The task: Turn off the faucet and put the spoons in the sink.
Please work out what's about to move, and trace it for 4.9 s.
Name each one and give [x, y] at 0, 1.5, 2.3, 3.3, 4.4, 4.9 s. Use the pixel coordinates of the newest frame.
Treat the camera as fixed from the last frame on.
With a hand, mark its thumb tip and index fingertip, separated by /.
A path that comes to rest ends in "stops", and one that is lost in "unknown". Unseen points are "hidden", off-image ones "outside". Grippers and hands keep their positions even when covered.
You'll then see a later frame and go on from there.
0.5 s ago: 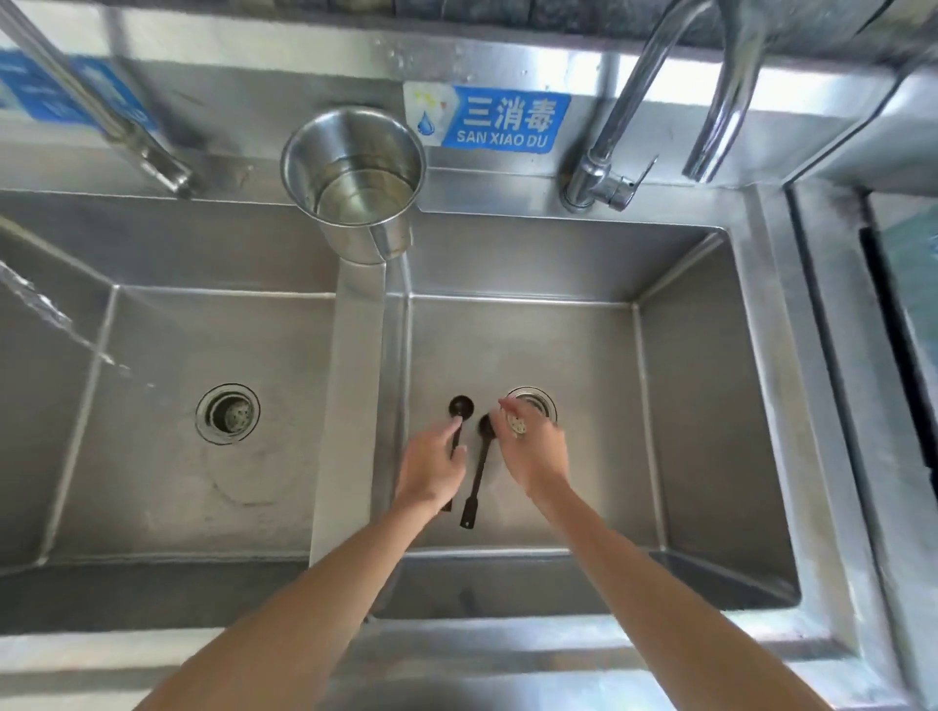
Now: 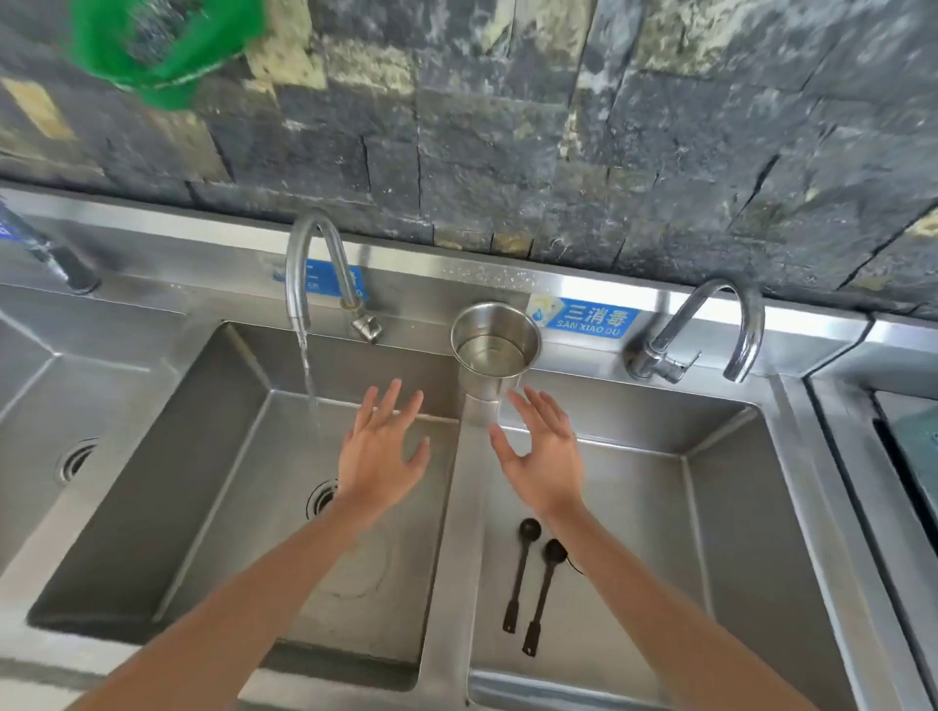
dark long-handled spoon: [520, 572] [520, 572] [520, 572] [525, 564] [579, 451] [591, 493]
dark long-handled spoon: [544, 594] [544, 594] [544, 594] [543, 590] [730, 513] [732, 570]
left hand: [425, 440]/[418, 394] [343, 313]/[345, 299] [384, 384]/[391, 344] [525, 569]/[516, 567] [548, 469]/[558, 466] [593, 500]/[595, 491]
right hand: [493, 426]/[511, 395] [366, 324]/[375, 327] [406, 346]/[434, 318] [545, 577]/[549, 584] [738, 515]/[729, 515] [727, 552]/[736, 559]

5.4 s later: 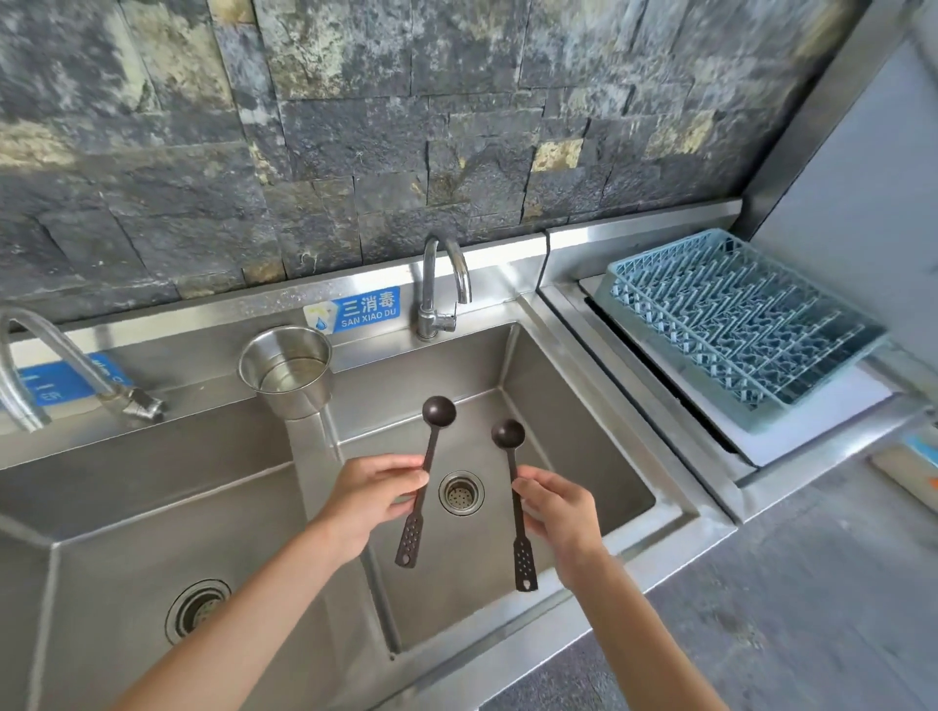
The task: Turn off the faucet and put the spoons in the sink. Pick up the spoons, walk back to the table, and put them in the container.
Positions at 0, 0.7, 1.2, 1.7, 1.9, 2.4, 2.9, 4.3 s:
dark long-handled spoon: [424, 479] outside outside hidden hidden hidden hidden hidden
dark long-handled spoon: [516, 503] outside outside hidden hidden hidden hidden hidden
left hand: [426, 480]/[427, 461] outside outside unknown
right hand: [516, 488]/[512, 480] outside unknown

